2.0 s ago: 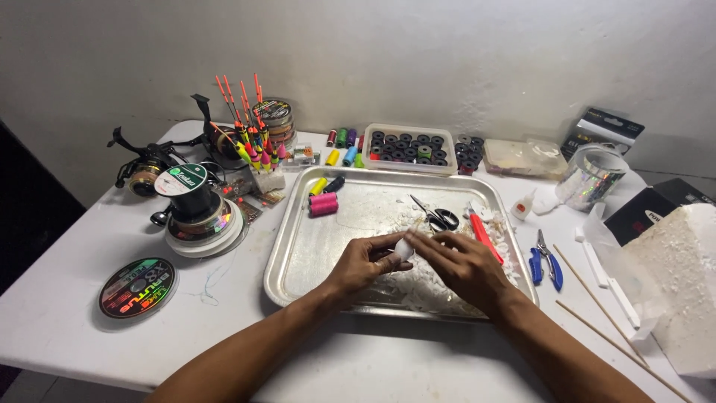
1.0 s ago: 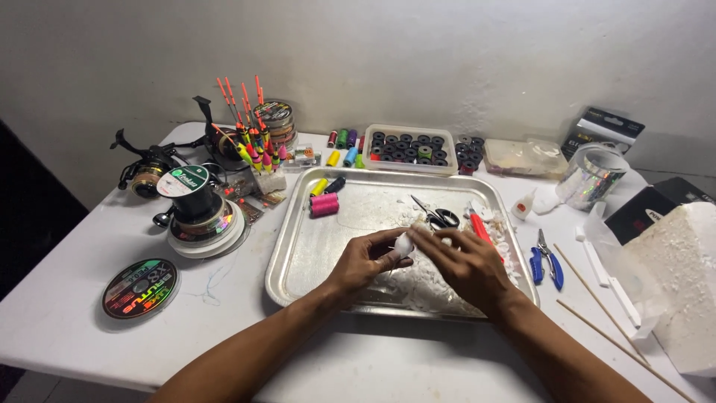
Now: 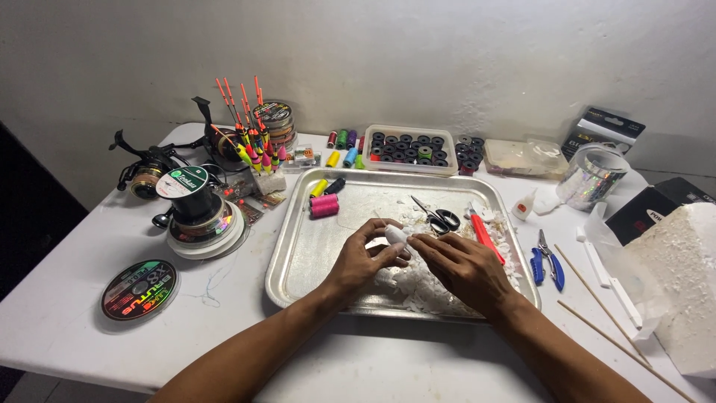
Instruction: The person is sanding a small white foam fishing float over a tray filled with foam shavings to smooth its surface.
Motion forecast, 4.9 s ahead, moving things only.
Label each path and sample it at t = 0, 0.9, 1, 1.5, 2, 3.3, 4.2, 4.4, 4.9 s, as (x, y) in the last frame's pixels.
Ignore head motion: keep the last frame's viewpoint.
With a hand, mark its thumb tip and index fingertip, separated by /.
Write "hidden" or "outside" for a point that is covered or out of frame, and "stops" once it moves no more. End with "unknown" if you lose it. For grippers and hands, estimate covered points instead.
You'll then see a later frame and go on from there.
left hand: (402, 246)/(400, 226) (399, 240)/(406, 226) (400, 242)/(405, 225) (404, 255)/(399, 229) (411, 260)/(409, 232) stops

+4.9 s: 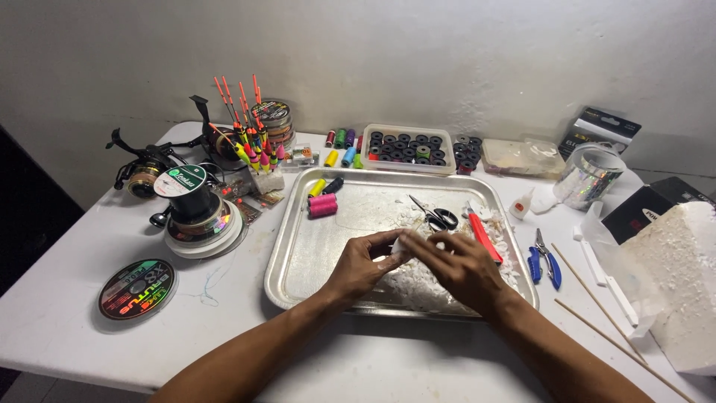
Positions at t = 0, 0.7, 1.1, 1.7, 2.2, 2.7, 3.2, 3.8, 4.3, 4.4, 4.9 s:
left hand: (410, 258)/(409, 231) (410, 255)/(407, 226) (409, 255)/(407, 227) (412, 256)/(409, 226) (409, 256)/(408, 228) (405, 249)/(407, 224) stops
right hand: (423, 248)/(403, 240) (426, 246)/(408, 237) (425, 249)/(406, 240) (429, 243)/(411, 234) (428, 246)/(408, 238) (430, 237)/(414, 227) (416, 252)/(399, 243) (423, 248)/(404, 239) (421, 249)/(405, 241) (424, 242)/(408, 231) (426, 243)/(409, 233)

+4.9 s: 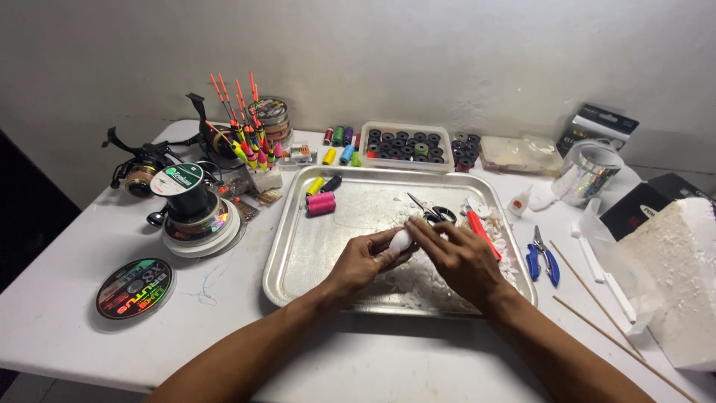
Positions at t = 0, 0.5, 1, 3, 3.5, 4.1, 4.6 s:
white foam fishing float on a thin stick: (401, 241) (401, 241) (402, 238) (425, 251) (422, 250) (428, 237) (419, 226)
dark folded piece of sandpaper: hidden hidden hidden (421, 231) (420, 233) (430, 219) (429, 217)
right hand: (425, 240)/(408, 230) (424, 242)/(408, 233) (428, 237)/(411, 228) (429, 238)/(421, 230) (428, 239)/(420, 231) (438, 226)/(429, 216) (431, 224)/(423, 210)

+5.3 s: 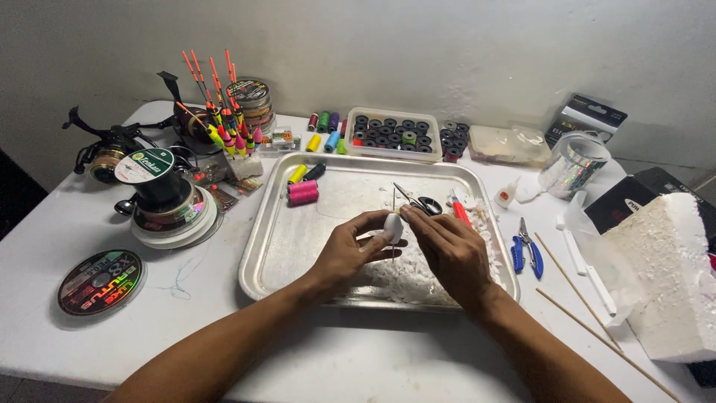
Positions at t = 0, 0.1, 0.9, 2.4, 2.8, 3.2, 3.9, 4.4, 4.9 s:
right hand: (414, 226)/(401, 215) (409, 232)/(395, 218) (409, 232)/(393, 217) (412, 237)/(394, 228) (420, 232)/(401, 222) (421, 231)/(402, 221) (411, 241)/(392, 231) stops

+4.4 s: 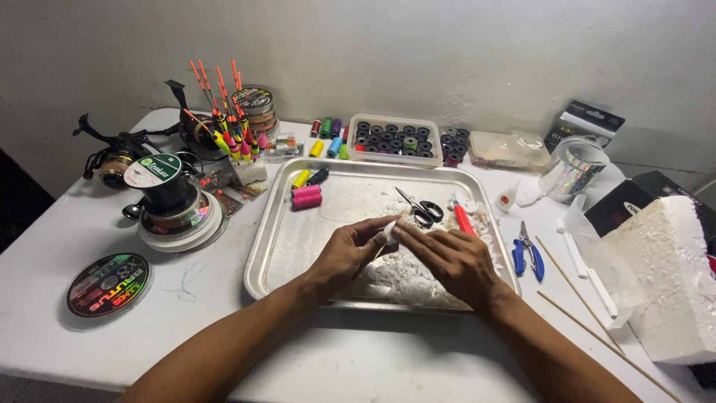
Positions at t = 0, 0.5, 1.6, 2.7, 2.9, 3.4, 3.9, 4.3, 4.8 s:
white foam fishing float on a thin stick: (390, 232) (392, 231) (394, 231) (396, 232) (394, 233) (395, 231) (385, 220) (381, 218) (369, 231)
dark folded piece of sandpaper: hidden hidden hidden hidden hidden hidden (436, 218) (434, 222) (424, 227)
left hand: (388, 232)/(397, 213) (389, 233)/(397, 213) (390, 233)/(397, 213) (390, 234)/(397, 214) (391, 232)/(398, 212) (391, 233)/(398, 213) (382, 227)/(386, 203) (379, 225)/(379, 198) (396, 239)/(385, 239)
right hand: (413, 243)/(393, 233) (414, 242)/(395, 233) (416, 240)/(397, 229) (417, 241)/(398, 230) (417, 241)/(398, 229) (417, 239)/(399, 228) (429, 221)/(428, 203) (428, 221)/(426, 208) (417, 228)/(418, 213)

